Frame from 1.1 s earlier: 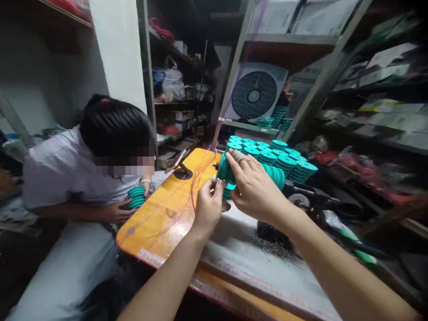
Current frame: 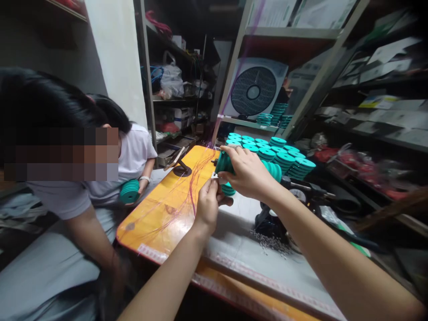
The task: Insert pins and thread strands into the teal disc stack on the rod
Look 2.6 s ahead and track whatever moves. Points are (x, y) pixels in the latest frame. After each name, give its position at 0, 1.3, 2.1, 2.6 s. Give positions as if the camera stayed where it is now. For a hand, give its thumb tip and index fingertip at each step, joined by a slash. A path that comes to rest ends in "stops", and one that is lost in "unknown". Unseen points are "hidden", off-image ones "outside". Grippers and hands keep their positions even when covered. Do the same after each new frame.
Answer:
thin purple thread strand: (217, 177) (223, 216) (219, 208) (213, 175)
left hand: (220, 180)/(224, 186) (223, 221)/(221, 236) (219, 204)/(217, 215) (215, 174)/(212, 181)
right hand: (222, 172)/(221, 147) (229, 220)/(231, 226) (227, 203)/(221, 203) (227, 179)/(218, 148)

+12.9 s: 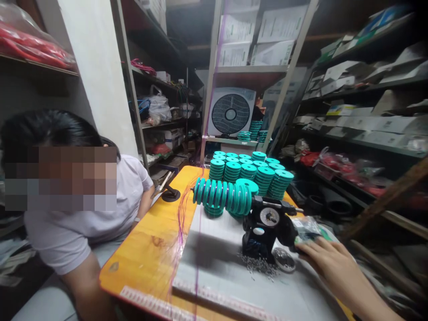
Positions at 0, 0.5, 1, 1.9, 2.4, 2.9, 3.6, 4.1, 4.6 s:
black winder crank handle: (302, 250) (298, 238) (297, 229) (307, 216) (302, 221) (297, 226) (303, 255) (294, 212) (296, 219)
thin purple thread strand: hidden (196, 280) (194, 279) (188, 278) (190, 274) (191, 278) (193, 286) (205, 285) (214, 286)
right hand: (307, 251)/(298, 247) (296, 233)/(293, 235) (298, 231)/(295, 235) (324, 232)/(306, 220) unknown

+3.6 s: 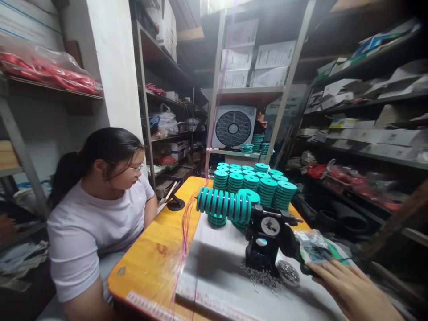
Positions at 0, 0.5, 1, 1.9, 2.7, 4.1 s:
black winder crank handle: (308, 269) (297, 223) (299, 231) (304, 246) (302, 258) (324, 264)
thin purple thread strand: (196, 290) (208, 293) (217, 295) (216, 313) outside (226, 275)
left hand: (121, 155)/(142, 175) (119, 154)/(139, 170) (126, 157)/(141, 174) outside outside (226, 286)/(233, 310)
right hand: (329, 280)/(306, 267) (302, 232)/(295, 232) unknown

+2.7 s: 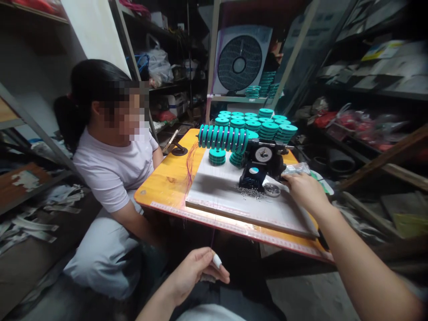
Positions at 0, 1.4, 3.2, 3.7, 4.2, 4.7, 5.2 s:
row of teal discs on a rod: (223, 138) (223, 140) (222, 135) (220, 116) (220, 116) (226, 135) (225, 138)
black winder crank handle: (286, 178) (301, 174) (281, 130) (308, 118) stops
thin purple thread strand: (213, 239) (222, 183) hidden (218, 139) (229, 121) (233, 116) (244, 113)
left hand: (214, 248)/(219, 266) (222, 188)/(226, 200) unknown
right hand: (288, 181)/(283, 176) (303, 182)/(300, 175) (285, 163)/(278, 140) (225, 149)/(211, 139) (233, 118)/(217, 118) (239, 145)/(249, 114) (240, 136)/(247, 120)

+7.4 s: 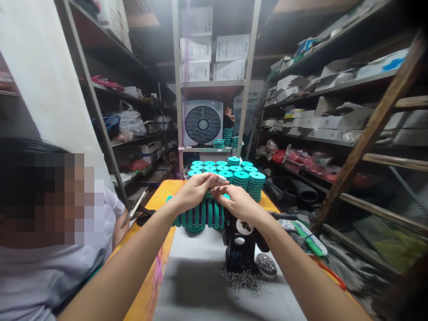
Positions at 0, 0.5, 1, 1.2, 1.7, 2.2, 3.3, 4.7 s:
thin purple thread strand: (213, 189) (215, 190) (222, 210) (223, 215) (219, 225) (208, 235) (215, 189) (217, 180)
left hand: (220, 177)/(229, 183) (219, 173)/(227, 177) (221, 175)/(222, 185) (221, 175)/(222, 187) (220, 176)/(221, 187) (221, 177)/(222, 188) (220, 175)/(222, 186) (223, 182)/(226, 191)
right hand: (213, 193)/(212, 200) (227, 189)/(226, 196) (228, 219)/(225, 222) (230, 221)/(231, 221) (224, 237)/(218, 245) (208, 243)/(206, 255) (218, 194)/(217, 184) (216, 179)/(217, 179)

